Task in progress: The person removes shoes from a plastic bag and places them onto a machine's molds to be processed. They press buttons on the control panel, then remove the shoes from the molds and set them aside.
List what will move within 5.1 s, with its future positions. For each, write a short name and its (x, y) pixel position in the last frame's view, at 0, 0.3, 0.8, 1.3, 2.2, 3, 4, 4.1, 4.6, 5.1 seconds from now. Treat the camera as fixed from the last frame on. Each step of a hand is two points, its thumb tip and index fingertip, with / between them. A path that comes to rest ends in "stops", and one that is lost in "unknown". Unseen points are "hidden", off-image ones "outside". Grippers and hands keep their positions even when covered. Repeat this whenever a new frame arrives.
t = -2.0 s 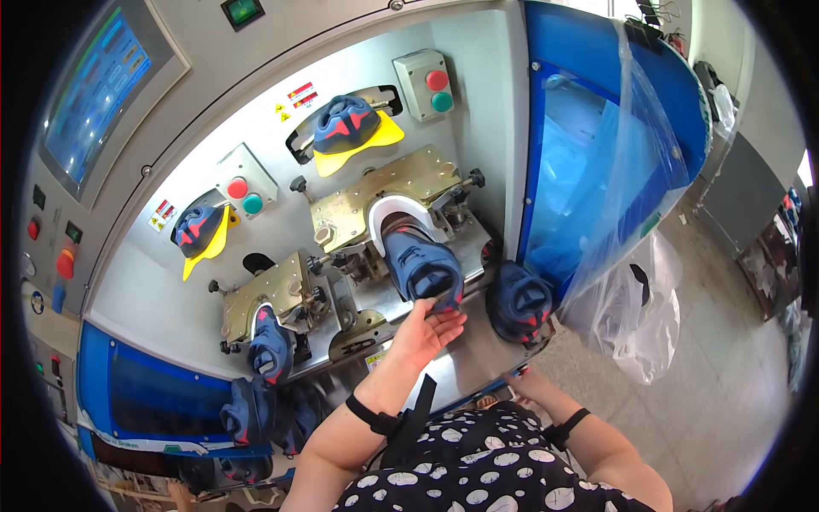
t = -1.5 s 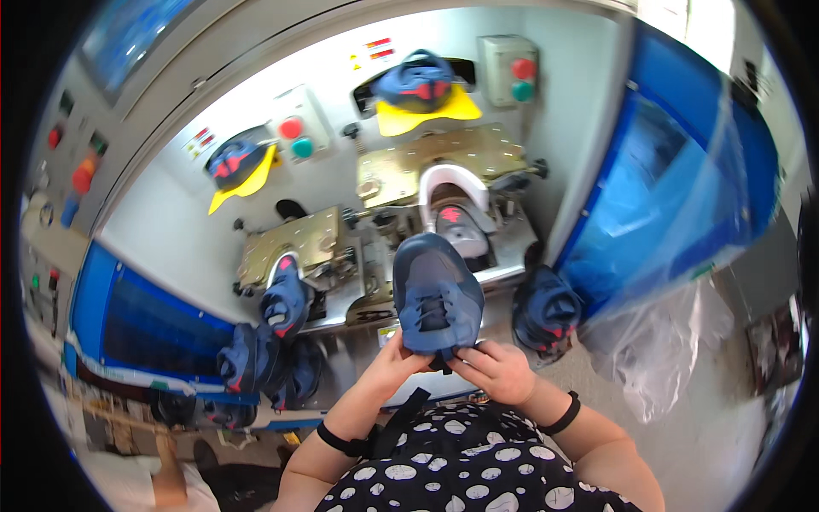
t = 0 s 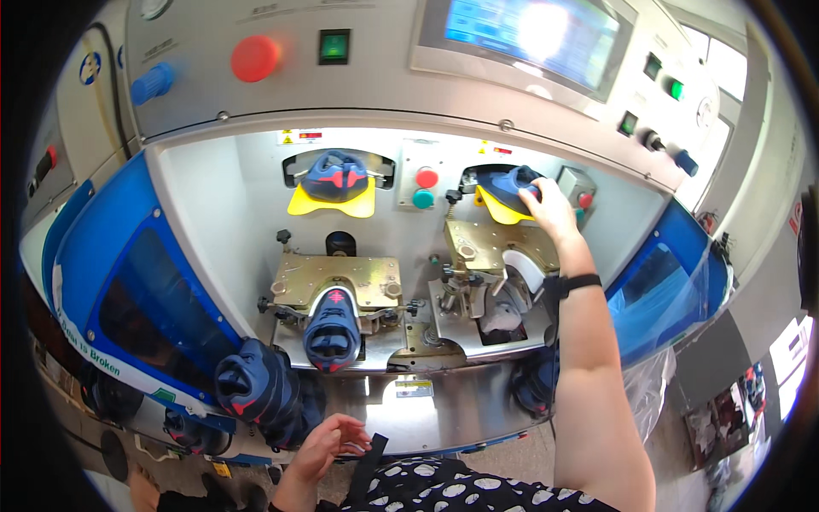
navy shoe upper with red heel mark: (511, 188) (523, 244) (501, 319) (498, 313) (496, 312) (494, 315) (482, 319) (480, 320) (482, 317) (509, 322)
navy shoe upper with red heel mark: hidden hidden hidden hidden hidden hidden hidden hidden (603, 380) (654, 438)
clear plastic bag: (646, 390) (646, 390) (646, 390) (646, 390) (646, 390) (646, 390) (646, 390) (646, 390) (612, 382) (648, 377)
left hand: (337, 429)/(357, 423) (399, 414)/(412, 415) (488, 340)/(500, 349) (491, 332)/(497, 339) (494, 331)/(495, 342) (487, 342)/(490, 358) (480, 343)/(470, 355) (477, 341)/(470, 354) (468, 334)/(466, 349) (485, 350)/(482, 367)
right hand: (522, 191)/(534, 185) (515, 287)/(532, 281) (502, 356)/(513, 346) (502, 331)/(503, 311) (504, 328)/(503, 314) (493, 333)/(493, 316) (640, 385)/(639, 385) (652, 380)/(647, 381) (603, 399)/(604, 394) (669, 439)/(683, 434)

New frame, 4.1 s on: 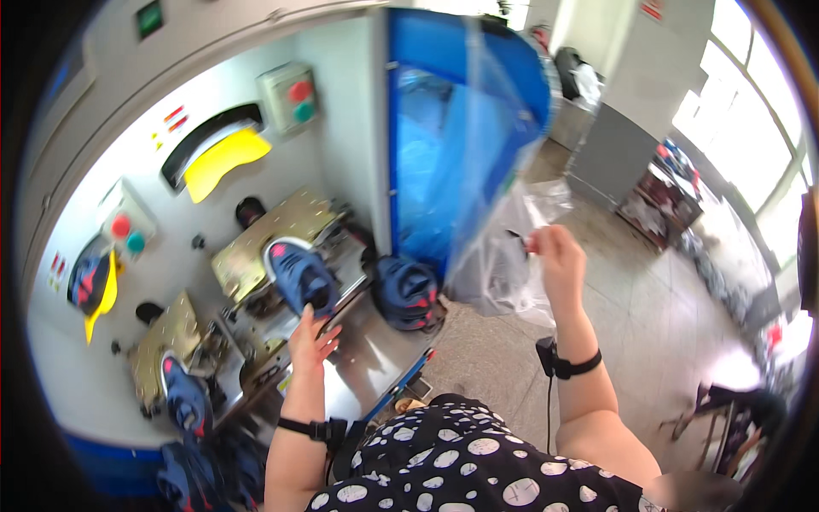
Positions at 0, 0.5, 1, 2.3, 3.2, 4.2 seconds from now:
navy shoe upper with red heel mark: hidden (497, 246) (580, 340) (219, 140) stops
clear plastic bag: (502, 253) (503, 247) (520, 251) (520, 251) (520, 251) (485, 285)
left hand: (309, 305)/(322, 313) (300, 302)/(316, 311) (301, 323)/(324, 333) (232, 437)/(244, 419) (313, 398)/(327, 390) (458, 370)/(454, 365)
right hand: (536, 242)/(530, 245) (504, 269)/(503, 263) (588, 351)/(607, 349) (227, 148)/(230, 116) (524, 281)/(522, 275) (467, 292)/(476, 278)

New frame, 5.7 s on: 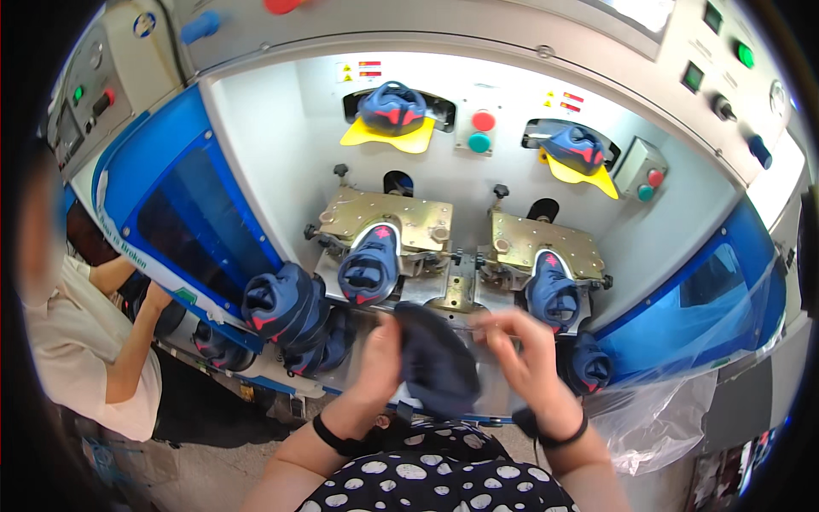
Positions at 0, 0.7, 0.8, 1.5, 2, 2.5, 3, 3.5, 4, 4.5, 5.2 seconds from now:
navy shoe upper with red heel mark: (435, 358) (337, 407) (340, 408) (359, 391) (373, 348) (384, 333) (383, 331) (386, 332) (382, 344) (384, 339) (394, 125)
navy shoe upper with red heel mark: (392, 109) (293, 228) (269, 273) (420, 302) (369, 259) (366, 248) (365, 244) (363, 244) (367, 253) (371, 254) (377, 264)
left hand: (382, 317)/(413, 332) (303, 350)/(324, 360) (312, 353)/(328, 358) (378, 342)/(394, 325) (352, 293)/(372, 299) (354, 280)/(379, 284) (352, 278)/(379, 284) (351, 283)/(380, 288) (353, 294)/(381, 299) (355, 289)/(384, 294) (361, 292)/(383, 307)
right hand: (487, 330)/(489, 320) (302, 283)/(301, 258) (290, 353)/(284, 324) (420, 370)/(429, 352) (367, 306)/(369, 292) (374, 301)/(376, 288) (368, 298)/(372, 287) (367, 275)/(367, 244) (364, 287)/(369, 255) (386, 399)/(372, 390) (394, 139)/(403, 119)

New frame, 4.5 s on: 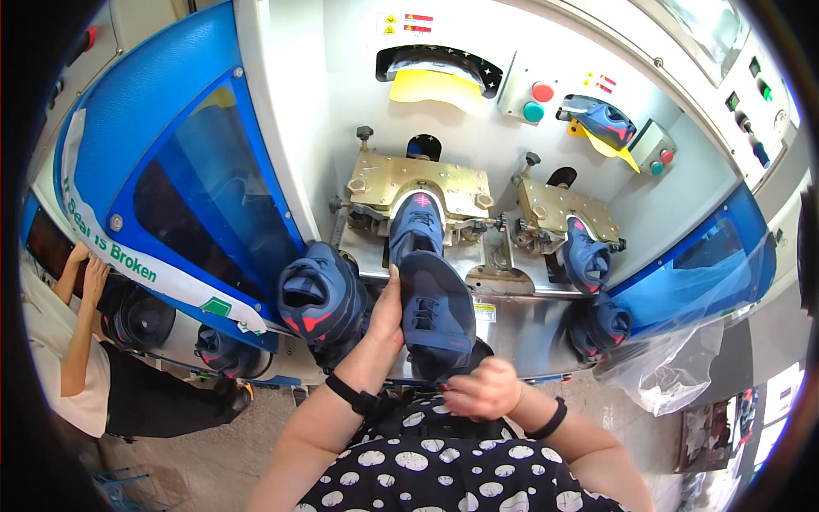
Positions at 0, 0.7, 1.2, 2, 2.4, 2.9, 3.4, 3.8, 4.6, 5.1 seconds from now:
navy shoe upper with red heel mark: (436, 317) (447, 86) (440, 69) stops
navy shoe upper with red heel mark: (417, 227) (419, 237) (415, 244) (423, 239) stops
navy shoe upper with red heel mark: (480, 355) (480, 355) (480, 355) (475, 346) (524, 334) (599, 338) (651, 315) (632, 322) (615, 320) (615, 320)
clear plastic bag: (659, 365) (659, 365) (659, 365) (659, 365) (659, 365) (659, 365) (658, 366) (628, 358) (674, 356) (660, 349)
left hand: (393, 266)/(421, 268) (394, 269)/(417, 283) (388, 278)/(408, 289) (451, 353)/(436, 345) (480, 377)/(475, 357) (558, 364)/(548, 344) (631, 337)/(633, 316) (617, 346)/(628, 325) (611, 348)/(606, 324) (582, 276)/(574, 278)
right hand: (458, 380)/(453, 374) (460, 102)/(470, 81) (505, 168)/(501, 147) (501, 350)/(503, 345) (541, 314)/(528, 311) (569, 379)/(584, 345) (660, 365)/(660, 368) (633, 348)/(634, 346) (681, 357)/(688, 347) (671, 356)/(677, 339)

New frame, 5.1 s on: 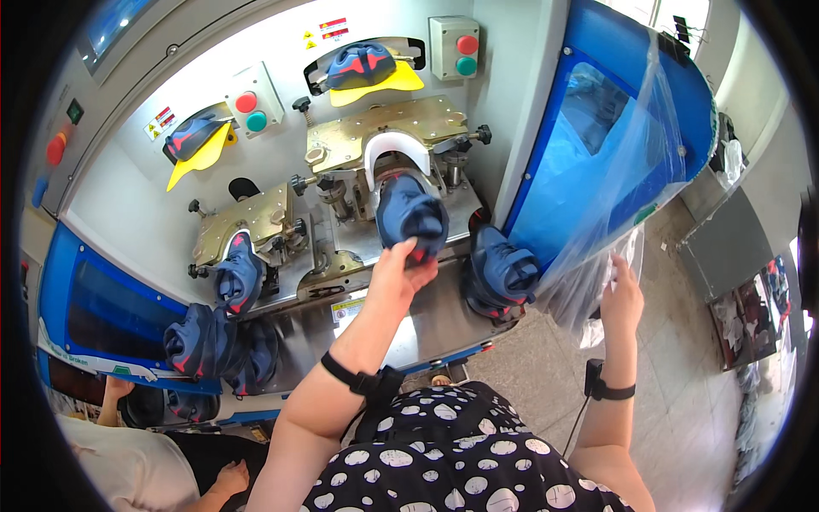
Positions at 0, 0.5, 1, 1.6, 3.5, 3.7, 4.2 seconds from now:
navy shoe upper with red heel mark: (411, 218) (412, 266) (505, 265) (489, 254) (511, 259) stops
navy shoe upper with red heel mark: (360, 65) (360, 65) (360, 65) (360, 65) (405, 213) stops
left hand: (410, 240)/(414, 242) (389, 329)/(418, 306) (366, 324)/(394, 315) (360, 326)/(381, 321) (395, 236)/(410, 243) stops
right hand: (614, 285)/(614, 260) (429, 346)/(432, 323) (511, 296)/(528, 283) (491, 255)/(516, 216) (412, 249)/(424, 239) (413, 249)/(424, 239) (391, 222)/(396, 199)

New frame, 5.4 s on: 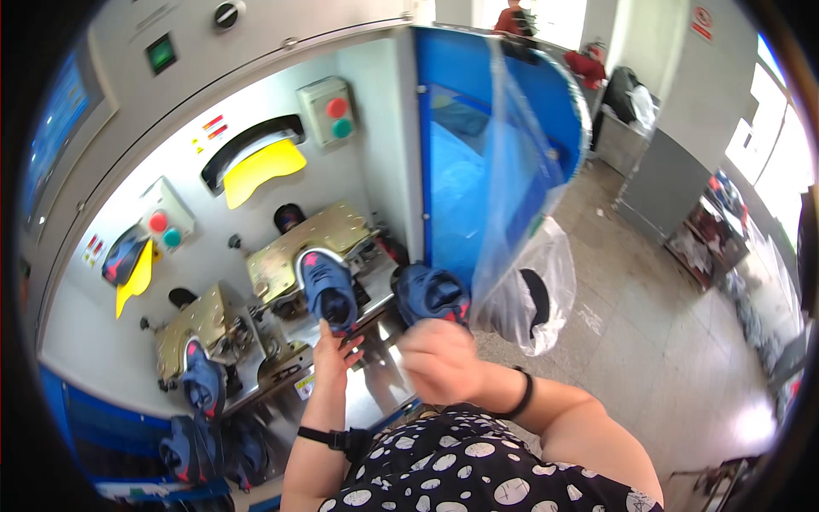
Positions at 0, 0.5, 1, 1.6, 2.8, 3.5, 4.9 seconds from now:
navy shoe upper with red heel mark: (535, 298) (539, 297) (536, 442) (300, 329) (258, 151) stops
navy shoe upper with red heel mark: hidden hidden hidden hidden hidden (510, 278) (334, 477)
clear plastic bag: (525, 288) (525, 288) (525, 288) (525, 288) (525, 288) (514, 262) (451, 392)
left hand: (319, 321)/(341, 323) (306, 319)/(329, 320) (356, 322)/(403, 342) (278, 352)/(291, 329) (248, 405)/(261, 406) (328, 359)/(338, 367) (294, 450)/(350, 408)
right hand: (407, 357)/(401, 350) (554, 292)/(556, 293) (530, 424)/(524, 403) (372, 390)/(362, 362) (337, 170)/(336, 157) (517, 292)/(513, 271) (343, 444)/(339, 436)

